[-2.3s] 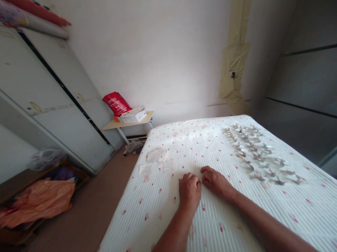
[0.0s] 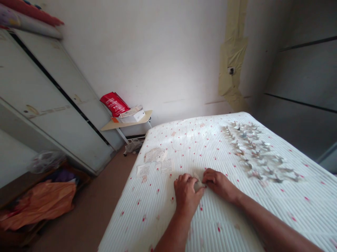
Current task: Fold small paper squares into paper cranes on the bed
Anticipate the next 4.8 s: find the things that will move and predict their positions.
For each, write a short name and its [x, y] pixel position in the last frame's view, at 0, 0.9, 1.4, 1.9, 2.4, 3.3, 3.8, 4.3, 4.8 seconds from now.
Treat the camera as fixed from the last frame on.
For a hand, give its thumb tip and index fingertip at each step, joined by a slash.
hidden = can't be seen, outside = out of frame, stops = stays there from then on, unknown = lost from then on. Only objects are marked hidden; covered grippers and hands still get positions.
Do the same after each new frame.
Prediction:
left hand: [201, 189]/[198, 183] [193, 183]/[197, 183] [194, 182]/[197, 183] [193, 182]/[197, 183] [194, 182]/[195, 183] [192, 182]/[192, 179] [192, 182]/[192, 179] [192, 182]/[194, 181] [195, 185]/[196, 181]
right hand: [209, 182]/[203, 186] [202, 181]/[199, 184] [200, 180]/[200, 183] [199, 178]/[200, 182] [200, 177]/[201, 181] [202, 178]/[201, 178] [205, 178]/[201, 177] [207, 177]/[200, 177] [209, 179]/[199, 179]

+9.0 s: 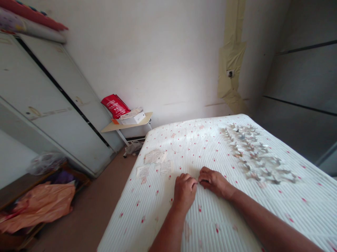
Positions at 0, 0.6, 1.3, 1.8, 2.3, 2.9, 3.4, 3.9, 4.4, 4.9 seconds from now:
left hand: [194, 184]/[197, 186] [194, 184]/[196, 185] [194, 183]/[195, 185] [193, 183]/[193, 182] [192, 183]/[193, 182] [194, 187]/[197, 186] [205, 192]/[199, 185] [195, 190]/[199, 183] [193, 187]/[197, 186] [193, 185]/[196, 187]
right hand: [202, 182]/[200, 186] [203, 181]/[200, 185] [202, 180]/[200, 182] [204, 180]/[200, 180] [203, 181]/[201, 180] [203, 181]/[199, 180] [207, 182]/[202, 186] [208, 179]/[200, 179] [203, 182]/[198, 186] [202, 184]/[199, 186]

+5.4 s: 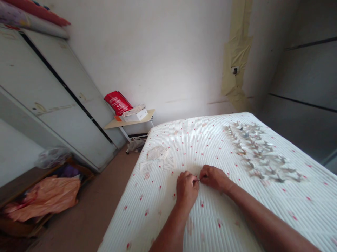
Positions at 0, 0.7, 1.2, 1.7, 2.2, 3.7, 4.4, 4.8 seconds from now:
left hand: [195, 182]/[198, 182] [194, 181]/[195, 181] [194, 181]/[196, 181] [194, 181]/[196, 181] [195, 180]/[196, 180] [195, 184]/[199, 179] [193, 178]/[195, 178] [194, 174]/[193, 174]
right hand: [204, 179]/[201, 182] [205, 179]/[203, 179] [205, 180]/[203, 179] [204, 180]/[203, 179] [204, 179]/[203, 178] [208, 180]/[200, 179] [208, 176]/[204, 173] [204, 173]/[200, 175]

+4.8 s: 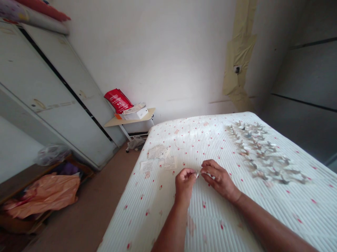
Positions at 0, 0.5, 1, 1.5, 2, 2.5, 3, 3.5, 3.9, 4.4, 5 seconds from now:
left hand: [195, 174]/[195, 174] [197, 176]/[197, 174] [197, 175]/[198, 175] [196, 178]/[197, 176] [197, 179]/[198, 178] [197, 178]/[199, 177] [197, 178]/[197, 177] [197, 179]/[197, 176] stops

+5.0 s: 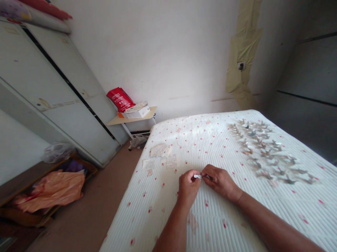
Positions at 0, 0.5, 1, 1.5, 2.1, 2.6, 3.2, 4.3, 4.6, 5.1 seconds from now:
right hand: [205, 176]/[203, 178] [204, 176]/[200, 177] [203, 176]/[200, 179] [203, 177]/[200, 178] [205, 177]/[202, 180] [209, 180]/[207, 183] stops

